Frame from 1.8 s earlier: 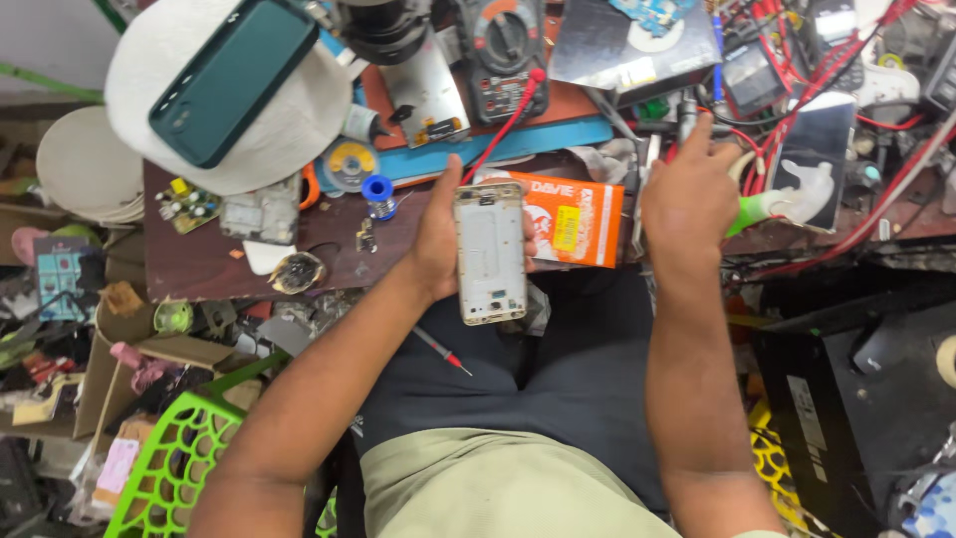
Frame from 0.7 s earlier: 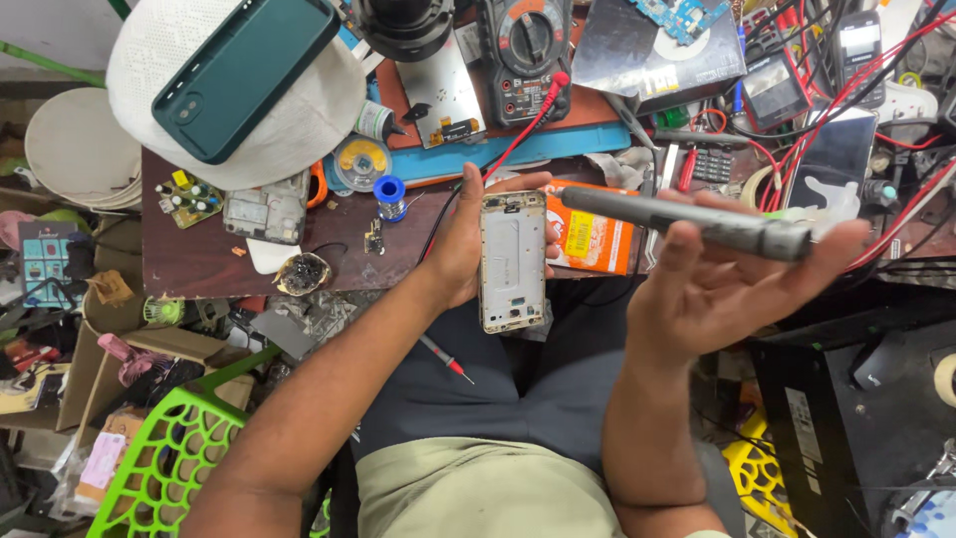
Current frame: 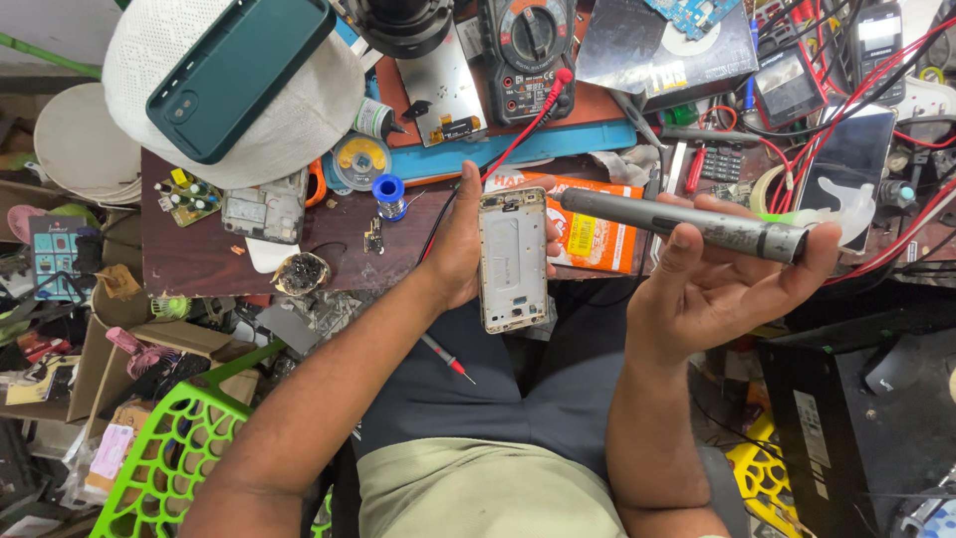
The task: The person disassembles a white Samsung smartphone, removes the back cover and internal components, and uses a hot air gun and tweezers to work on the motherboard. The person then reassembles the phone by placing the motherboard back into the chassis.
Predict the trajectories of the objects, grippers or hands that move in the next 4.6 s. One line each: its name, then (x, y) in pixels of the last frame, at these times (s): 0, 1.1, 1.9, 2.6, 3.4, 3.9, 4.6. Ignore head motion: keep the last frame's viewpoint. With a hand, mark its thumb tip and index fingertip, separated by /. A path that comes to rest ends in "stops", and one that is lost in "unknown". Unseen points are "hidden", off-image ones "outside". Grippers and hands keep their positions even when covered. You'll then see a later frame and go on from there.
gray electric screwdriver: (684, 223) (741, 217) (748, 221) (747, 216) (766, 216) (793, 222) (879, 239)
phone chassis with blue motherboard: (514, 260) (544, 258) (559, 257) (561, 266) (572, 264) (581, 268) (594, 260)
left hand: (459, 164)/(553, 184) (494, 153)/(587, 186) (517, 154)/(602, 182) (534, 165)/(602, 189) (549, 162)/(616, 188) (561, 164)/(622, 192) (563, 146)/(634, 159)
right hand: (689, 232)/(824, 239) (765, 229)/(919, 235) (756, 223)/(911, 230) (751, 212)/(901, 220) (758, 212)/(902, 221) (780, 221)/(923, 233) (879, 245)/outside

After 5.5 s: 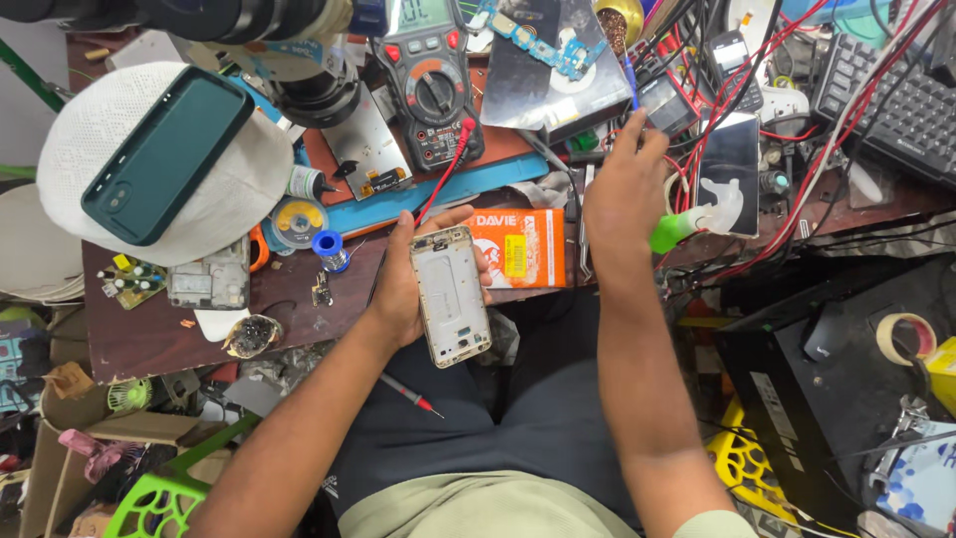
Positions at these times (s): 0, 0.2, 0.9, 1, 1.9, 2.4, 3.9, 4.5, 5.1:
gray electric screwdriver: (633, 126) (628, 151) (605, 180) stops
metal tweezers: (586, 202) (586, 202) (629, 228) (652, 191) (583, 273) (568, 277) (566, 275) (575, 169) (582, 234)
left hand: (399, 211)/(471, 213) (402, 207)/(474, 210) (400, 207)/(474, 210) (399, 206)/(473, 209) (399, 210)/(476, 220) (398, 209)/(477, 221) (391, 216)/(471, 228) (393, 211)/(473, 225) (380, 210)/(464, 218)
right hand: (614, 164)/(648, 108) (612, 172)/(635, 149) (618, 240)/(648, 193) (629, 220)/(674, 173) (531, 266)/(560, 257) (523, 269)/(552, 264) (522, 269)/(549, 264) (534, 159)/(555, 156) (529, 261)/(539, 255)

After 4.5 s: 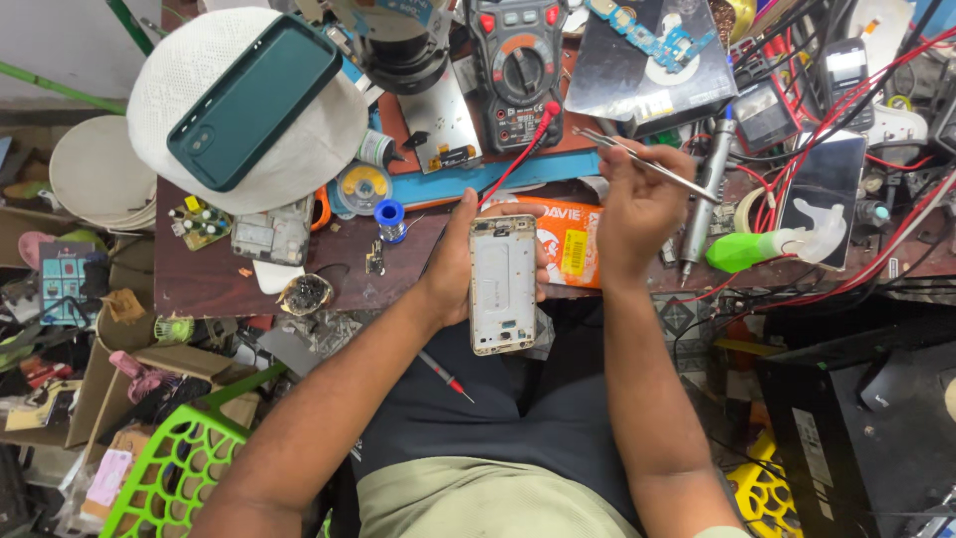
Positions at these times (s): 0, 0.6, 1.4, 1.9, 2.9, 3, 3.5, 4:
metal tweezers: (650, 166) (643, 232) (648, 247) (650, 256) (648, 199) (638, 201) (730, 288) (695, 251)
phone chassis with blue motherboard: (502, 284) (510, 276) (538, 241) (582, 211) (595, 219) (593, 222) (605, 225) (605, 225)
left hand: (466, 186)/(544, 211) (453, 183)/(536, 203) (519, 225)/(531, 194) (506, 212)/(533, 194) (448, 189)/(545, 199) stops
right hand: (622, 150)/(646, 150) (600, 258)/(612, 254) (542, 279)/(546, 246) (622, 239)/(611, 226) (609, 201)/(628, 182) (605, 206)/(626, 186) (794, 279)/(724, 247) (685, 235)/(668, 231)

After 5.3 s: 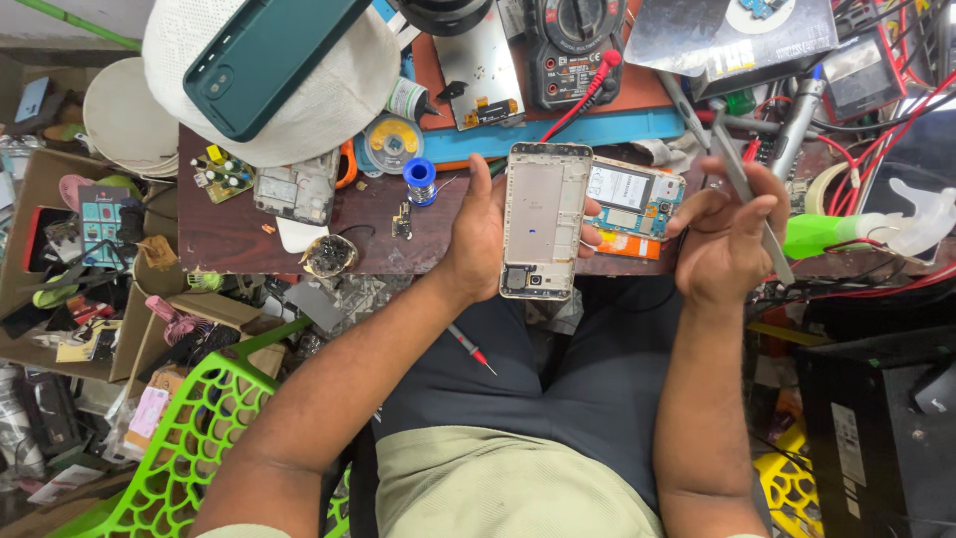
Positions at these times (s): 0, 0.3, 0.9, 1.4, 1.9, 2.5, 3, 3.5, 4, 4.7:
metal tweezers: (751, 197) (761, 205) (792, 211) (774, 204) (775, 198) (769, 188) (765, 199) (760, 215) (739, 216) (745, 215)
phone chassis with blue motherboard: (633, 200) (633, 200) (633, 200) (633, 200) (633, 200) (638, 192) (634, 195) (591, 185) (609, 192) (616, 185)
gold phone back cover: (544, 221) (550, 221) (559, 218) (556, 216) (482, 51) (473, 47) stops
Samsung phone battery: (617, 187) (617, 187) (617, 187) (617, 187) (617, 187) (628, 179) (629, 188) (569, 193) (594, 206) (601, 203)
left hand: (469, 154)/(581, 169) (476, 156)/(585, 171) (508, 155)/(600, 178) (540, 155)/(549, 113) (482, 79)/(459, 16) (618, 239)/(639, 186) (609, 236)/(664, 156) (601, 192)/(588, 151) (596, 200)/(605, 144) (601, 194)/(610, 145)
right hand: (770, 205)/(750, 167) (760, 208)/(742, 176) (765, 202)/(740, 181) (792, 187)/(765, 158) (803, 182)/(764, 149) (786, 199)/(788, 136) (781, 197)/(766, 143) (735, 180)/(745, 148) (701, 198)/(712, 184) (695, 192)/(714, 177)

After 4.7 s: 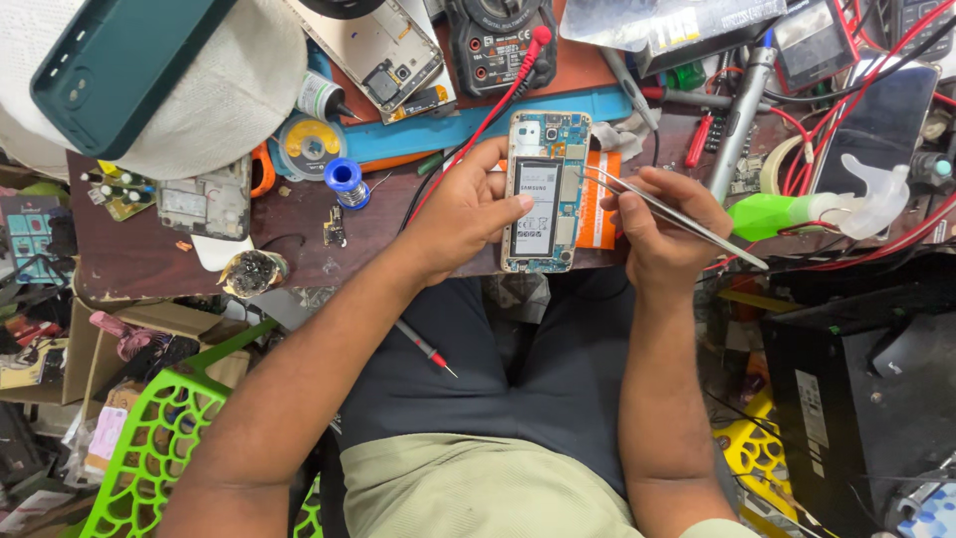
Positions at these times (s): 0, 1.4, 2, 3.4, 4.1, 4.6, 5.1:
metal tweezers: (675, 217) (646, 218) (615, 253) (670, 203) (665, 206) stops
phone chassis with blue motherboard: (545, 191) (544, 199) (528, 205) (524, 203) (522, 204) stops
Samsung phone battery: (535, 208) (530, 215) (520, 225) (515, 223) stops
left hand: (531, 201)/(540, 147) (526, 205)/(539, 149) (516, 185)/(528, 160) (527, 183)/(532, 147) (525, 186)/(529, 149) (524, 183)/(529, 146) (518, 177)/(527, 150)
right hand: (626, 194)/(644, 178) (598, 201)/(610, 200) (565, 241)/(569, 243) (627, 190)/(640, 179) (618, 191)/(633, 180) (617, 191)/(632, 180) (612, 194)/(625, 184)

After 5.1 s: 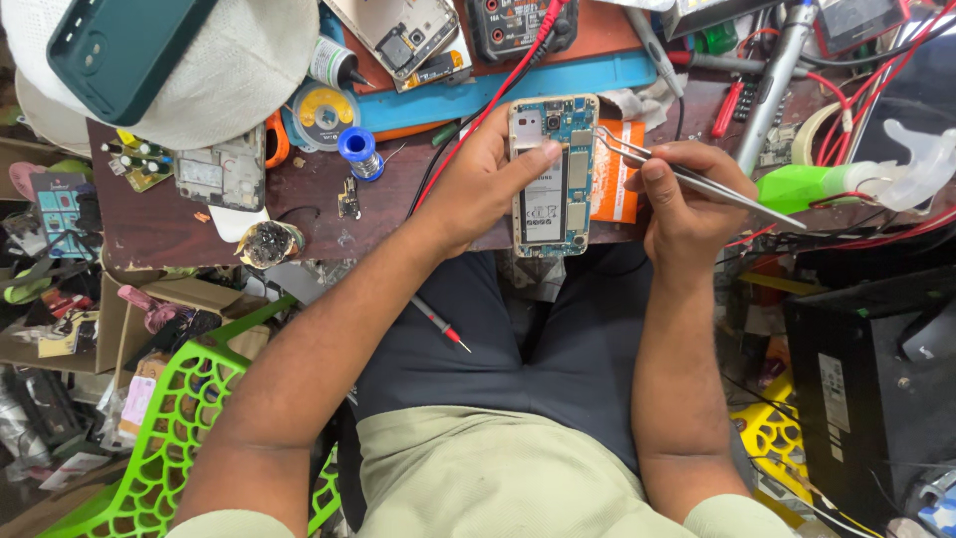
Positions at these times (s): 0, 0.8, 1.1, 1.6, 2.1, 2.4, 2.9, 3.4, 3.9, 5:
metal tweezers: (702, 181) (700, 183) (691, 188) (706, 169) (651, 180) (637, 185) (642, 180) (654, 173) (696, 171) (685, 168)
phone chassis with blue motherboard: (551, 176) (550, 177) (548, 179) (554, 179) (552, 176) (550, 175) (563, 167) (568, 156) (615, 136) (596, 143)
Samsung phone battery: (542, 196) (541, 198) (538, 199) (542, 198) (540, 195) (539, 195) (529, 189) hidden hidden (494, 181)
left hand: (552, 147)/(560, 120) (545, 158)/(552, 118) (545, 161)/(551, 121) (561, 173)/(560, 125) (548, 204)/(552, 117) (551, 198)/(552, 115) (533, 180)/(544, 100) (549, 183)/(543, 94) (458, 143)/(430, 49) (480, 148)/(500, 106)
right hand: (649, 164)/(662, 155) (646, 162)/(661, 154) (643, 171)/(663, 156) (680, 154)/(677, 138) (590, 174)/(617, 184) (579, 191)/(618, 197) (582, 174)/(625, 193) (595, 164)/(633, 184) (637, 149)/(679, 166) (623, 156)/(668, 172)

